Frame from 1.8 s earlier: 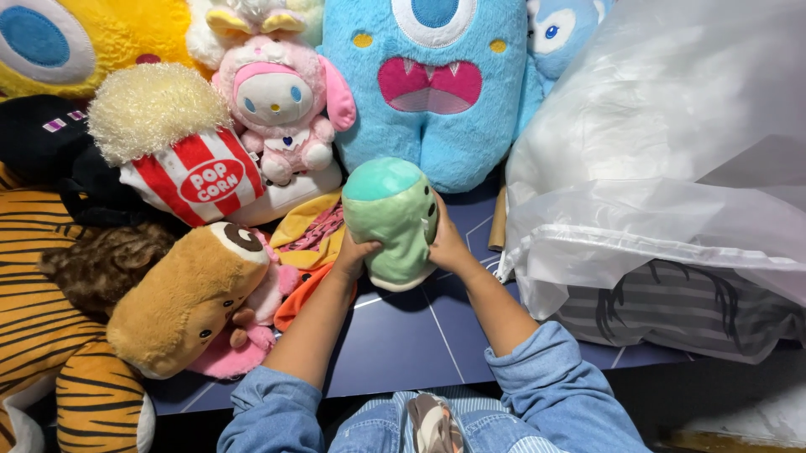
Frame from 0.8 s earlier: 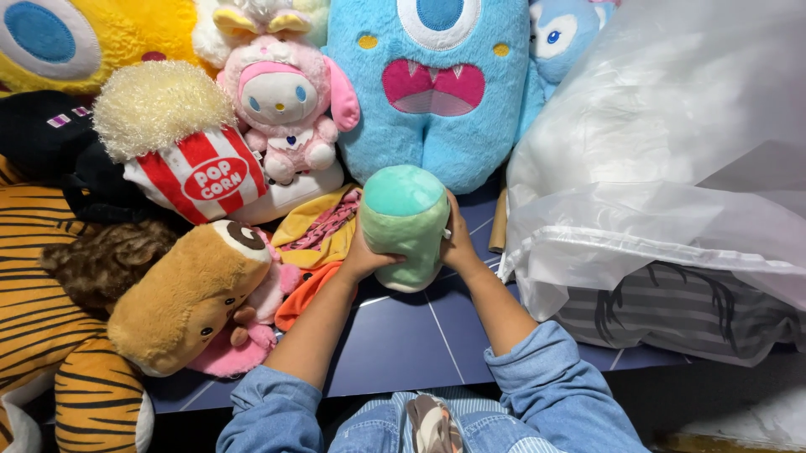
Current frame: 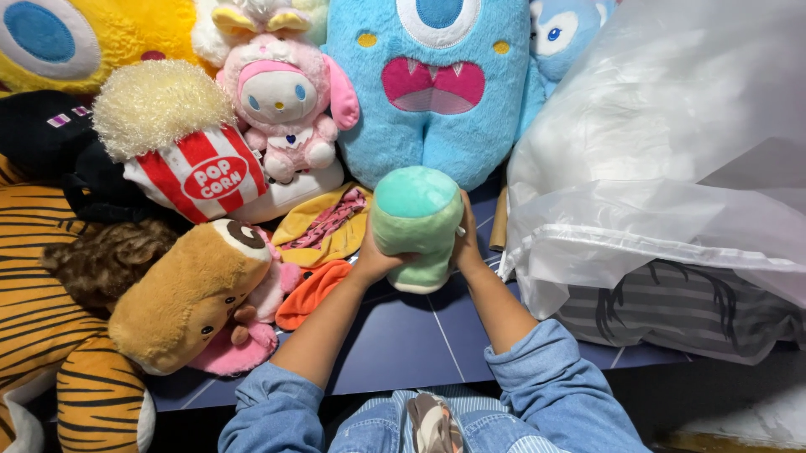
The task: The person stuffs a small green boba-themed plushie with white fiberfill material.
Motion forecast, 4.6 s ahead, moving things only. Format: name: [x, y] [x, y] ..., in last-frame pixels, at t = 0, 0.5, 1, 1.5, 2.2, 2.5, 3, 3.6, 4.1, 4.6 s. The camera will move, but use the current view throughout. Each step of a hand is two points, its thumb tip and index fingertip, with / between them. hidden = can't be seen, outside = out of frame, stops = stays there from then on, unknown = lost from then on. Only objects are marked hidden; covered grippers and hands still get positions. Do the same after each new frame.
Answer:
small green boba plushie: [417, 228] [388, 209] [373, 211] [375, 208] [381, 210] [390, 211] [379, 208] stops
left hand: [422, 259]/[386, 195] [396, 233]/[356, 195] [379, 222]/[353, 198] [372, 214]/[363, 200] [394, 233]/[355, 197] [404, 244]/[353, 191] [383, 227]/[346, 197] [381, 221]/[347, 195] [376, 215]/[348, 193] [373, 214]/[350, 194]
right hand: [431, 216]/[451, 182] [435, 222]/[439, 186] [392, 277]/[411, 261] [397, 268]/[403, 238] [392, 257]/[404, 244] [395, 249]/[413, 237] [426, 216]/[423, 208] [456, 242]/[455, 241] [638, 257]/[651, 240] [614, 257]/[641, 230]

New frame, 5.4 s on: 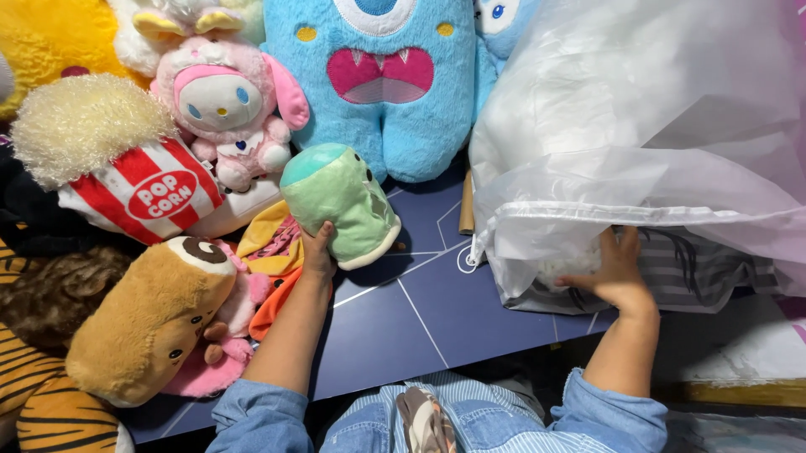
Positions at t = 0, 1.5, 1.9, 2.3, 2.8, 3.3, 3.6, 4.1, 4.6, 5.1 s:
small green boba plushie: [340, 204] [341, 205] [341, 204] [342, 208] [339, 208] [319, 211] [319, 214] [343, 211] [350, 213] [362, 213]
clump of white fiberfill: [569, 259] [637, 279] [512, 301] [412, 176] [403, 194] [389, 211] [391, 213] [419, 198] [402, 231] [417, 240]
left hand: [335, 217]/[314, 197] [335, 217]/[315, 199] [341, 220]/[311, 197] [336, 227]/[316, 201] [345, 229]/[329, 219] [332, 222]/[304, 218] [317, 216]/[303, 221] [367, 200]/[359, 210] [380, 210]/[373, 215] [402, 223]/[394, 229]
right hand: [553, 283]/[596, 218] [598, 261]/[637, 223] [538, 287]/[510, 274] [403, 187]/[424, 138] [399, 198]/[412, 165] [372, 236]/[381, 182] [389, 232]/[383, 187] [411, 194]/[419, 165] [408, 234]/[397, 229] [424, 228]/[403, 191]

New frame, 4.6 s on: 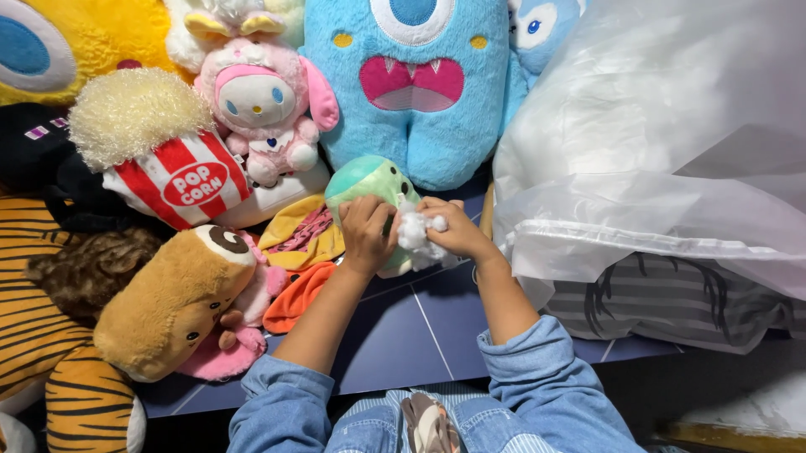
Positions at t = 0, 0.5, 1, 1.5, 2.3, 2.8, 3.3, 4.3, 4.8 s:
clump of white fiberfill: [421, 232] [435, 242] [424, 238] [410, 241] [410, 244] [404, 237] [409, 234] [412, 234] [403, 238]
left hand: [402, 209]/[395, 214] [422, 223]/[414, 229] [414, 217]/[405, 225] [394, 220]/[383, 217] [399, 221]/[394, 224] [398, 233]/[383, 219] [398, 217]/[389, 219] [402, 216]/[396, 222] [394, 213]/[387, 219]
right hand: [427, 235]/[416, 229] [443, 231]/[425, 194] [418, 229]/[428, 191] [416, 233]/[415, 222] [420, 220]/[429, 180] [391, 254]/[402, 204] [417, 223]/[415, 213] [409, 222]/[408, 213] [397, 225]/[401, 223]

